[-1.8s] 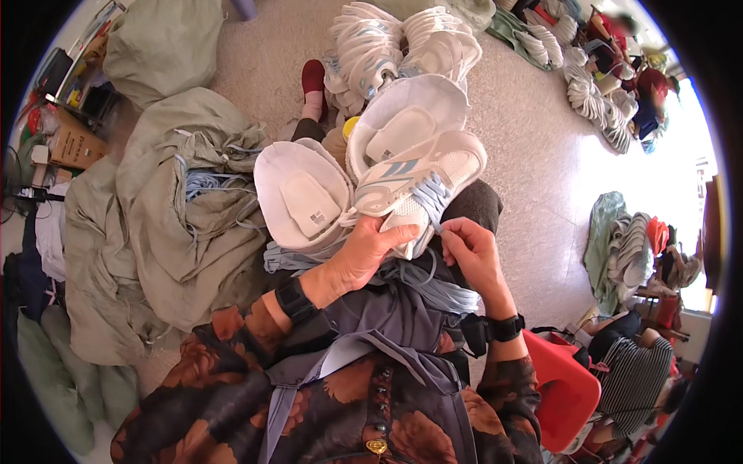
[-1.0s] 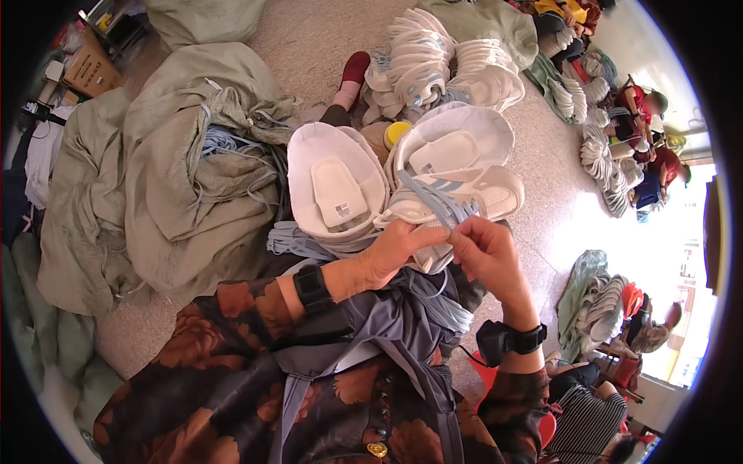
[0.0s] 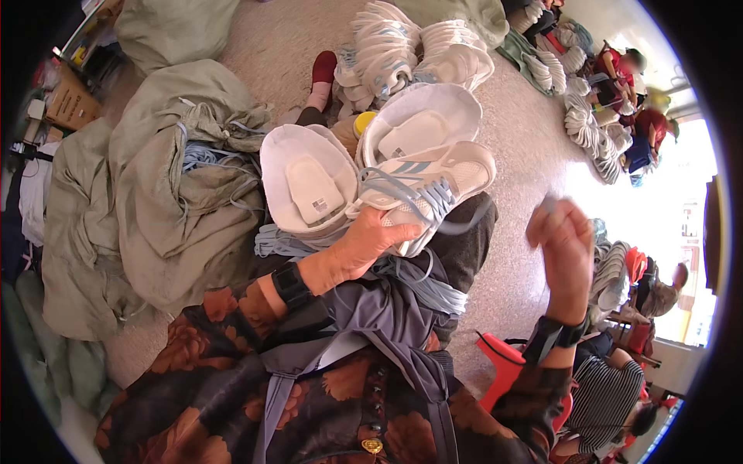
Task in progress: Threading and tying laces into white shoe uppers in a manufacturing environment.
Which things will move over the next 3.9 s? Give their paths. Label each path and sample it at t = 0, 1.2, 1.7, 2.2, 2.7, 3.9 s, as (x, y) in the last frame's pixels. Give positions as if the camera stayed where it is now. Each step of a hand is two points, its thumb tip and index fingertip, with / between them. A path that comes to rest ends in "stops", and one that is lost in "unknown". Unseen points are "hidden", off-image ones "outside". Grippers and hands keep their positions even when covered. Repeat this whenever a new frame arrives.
white shoe upper with blue stripes: (425, 188) (428, 195) (425, 197) (424, 194) (425, 191) (435, 201)
light blue shoelace: (437, 206) (419, 198) (433, 208) (431, 212) (434, 212) (438, 220)
left hand: (419, 223)/(421, 198) (418, 227)/(423, 200) (421, 216)/(425, 201) (418, 218)/(423, 202) (417, 219)/(425, 199) (392, 266)/(398, 263)
right hand: (529, 222)/(524, 227) (431, 223)/(434, 219) (434, 239)/(440, 237) (459, 259)/(464, 263) (496, 291)/(498, 291) (430, 263)/(436, 266)

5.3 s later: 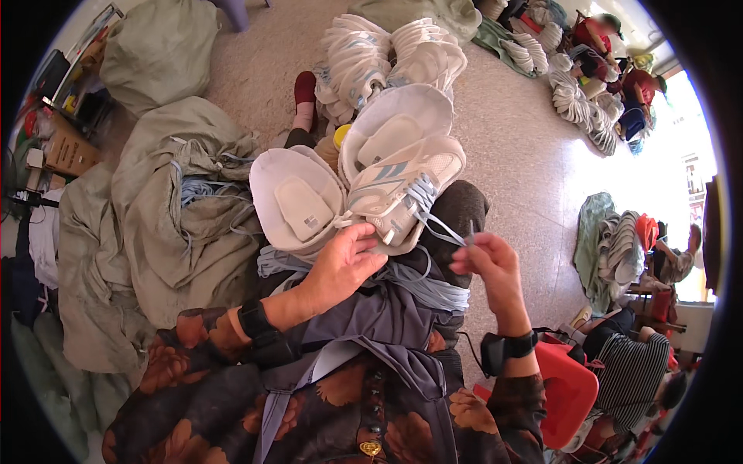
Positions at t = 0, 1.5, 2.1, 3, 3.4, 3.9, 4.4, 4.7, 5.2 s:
white shoe upper with blue stripes: (404, 188) (410, 194) (407, 191) (406, 204) (417, 190) (412, 184) (405, 180) stops
light blue shoelace: (424, 206) (423, 206) (421, 202) (424, 198) (418, 203) (414, 197) (411, 189) (429, 191) (404, 199)
left hand: (382, 250)/(379, 229) (401, 225)/(406, 214) (410, 239)/(409, 214) (393, 209)/(402, 197) (394, 201)/(392, 196) (387, 182)/(397, 183) (375, 165)/(394, 164) (278, 111)/(306, 100) (171, 124)/(184, 104)
right hand: (474, 245)/(469, 239) (427, 232)/(431, 232) (422, 221)/(425, 215) (463, 145)/(457, 142) (436, 225)/(437, 222) (430, 219)/(426, 211) (407, 219)/(426, 226) (409, 218)/(426, 230) (403, 227)/(421, 220)

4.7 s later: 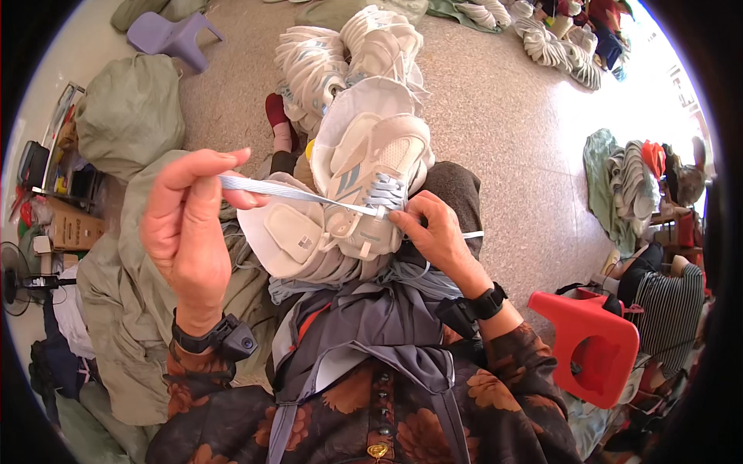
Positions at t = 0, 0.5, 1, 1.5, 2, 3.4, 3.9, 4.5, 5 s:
white shoe upper with blue stripes: (378, 186) (378, 185) (388, 181) (386, 195) (390, 195) (392, 191) (387, 190) stops
light blue shoelace: (378, 200) (379, 202) (386, 198) (385, 201) (391, 201) (392, 206) (396, 205) (387, 202) (383, 201)
left hand: (206, 175)/(227, 154) (140, 201)/(146, 180) (349, 222)/(355, 190) (347, 202)/(362, 184) (359, 190)/(367, 182) (402, 252)/(395, 233) (401, 249)/(398, 227) (391, 248)/(394, 225) (379, 236)/(389, 222)
right hand: (395, 217)/(416, 224) (392, 227)/(408, 216) (395, 227)/(408, 224) (410, 240)/(418, 244) (431, 235)/(428, 257) (613, 275)/(610, 270) (415, 235)/(413, 239) (403, 241)/(406, 231) (393, 248)/(407, 228)

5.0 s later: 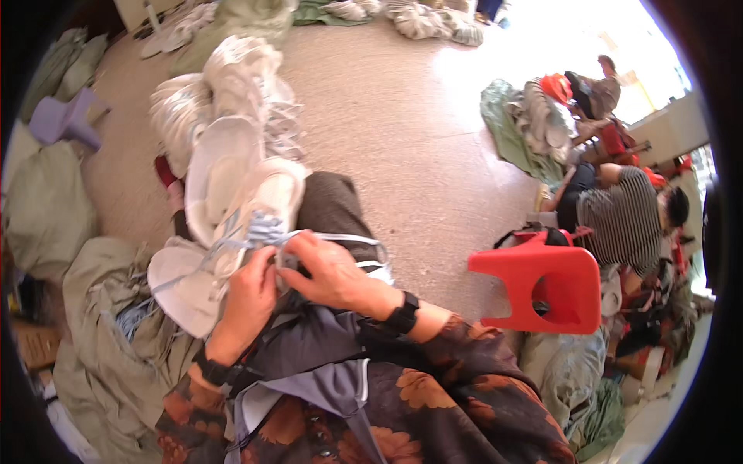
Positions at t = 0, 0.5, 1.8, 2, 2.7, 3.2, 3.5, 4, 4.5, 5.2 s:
light blue shoelace: (266, 232) (267, 226) (277, 228) (277, 228) (268, 229) (268, 230) (270, 224) (271, 227) (267, 235) (292, 219)
left hand: (275, 265)/(280, 249) (249, 296)/(251, 303) (267, 254)/(269, 242) (269, 251)/(270, 241) (196, 292)/(193, 291) (195, 333)/(189, 328) (249, 256)/(241, 236) (249, 242)/(246, 228) (244, 250)/(249, 232) (235, 244)/(241, 232)
right hand: (289, 274)/(295, 251) (298, 270)/(297, 230) (310, 251)/(315, 255) (296, 268)/(316, 264) (294, 265)/(306, 257) (288, 273)/(288, 240) (296, 268)/(291, 240) (299, 241)/(297, 239) (259, 239)/(252, 223) (388, 174)/(373, 175)

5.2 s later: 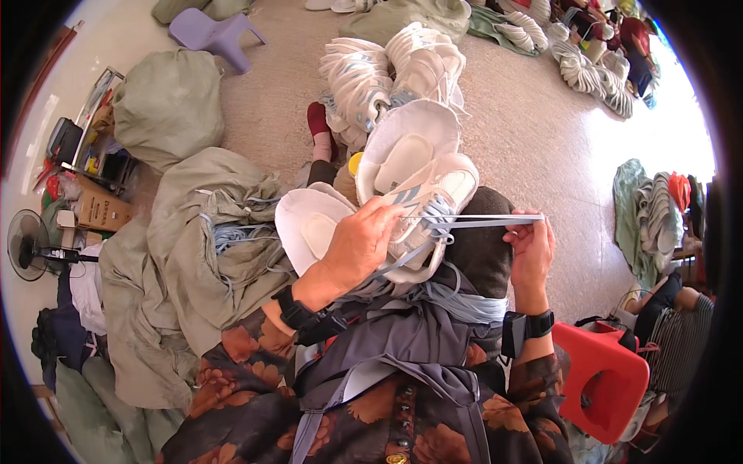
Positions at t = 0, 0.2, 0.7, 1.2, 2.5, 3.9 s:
light blue shoelace: (439, 218) (439, 218) (437, 219) (439, 218) (429, 204) (431, 204)
left hand: (390, 219)/(401, 211) (379, 213)/(388, 207) (406, 211)/(405, 209) (415, 221)/(416, 214) (399, 205)/(400, 204) (406, 228)/(408, 214)
right hand: (538, 216)/(524, 210) (534, 220)/(522, 214) (533, 221)/(521, 214) (531, 219)/(521, 217) (414, 223)/(423, 227) (421, 226)/(427, 223)

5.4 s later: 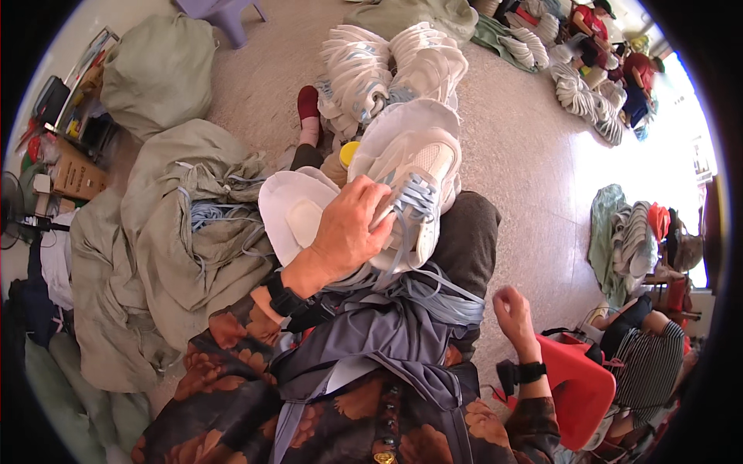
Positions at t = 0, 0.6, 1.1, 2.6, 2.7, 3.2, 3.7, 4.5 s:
white shoe upper with blue stripes: (413, 197) (424, 205) (425, 206) (428, 210) (426, 210) (420, 203) (417, 207) (426, 206)
light blue shoelace: (416, 202) (424, 216) (427, 213) (432, 216) (429, 217) (420, 210) (426, 219) (430, 218)
left hand: (385, 213)/(386, 195) (398, 227)/(401, 212) (404, 218)/(406, 209) (409, 213)/(415, 205) (407, 212)/(412, 203) (396, 219)/(400, 202) (402, 251)/(406, 241) (414, 235)/(417, 229)
right hand: (497, 300)/(500, 300) (433, 247)/(437, 242) (430, 251)/(432, 250) (423, 248)/(425, 247) (426, 247)/(427, 247) (421, 267)/(425, 271) (449, 267)/(445, 277) (460, 261)/(455, 271)

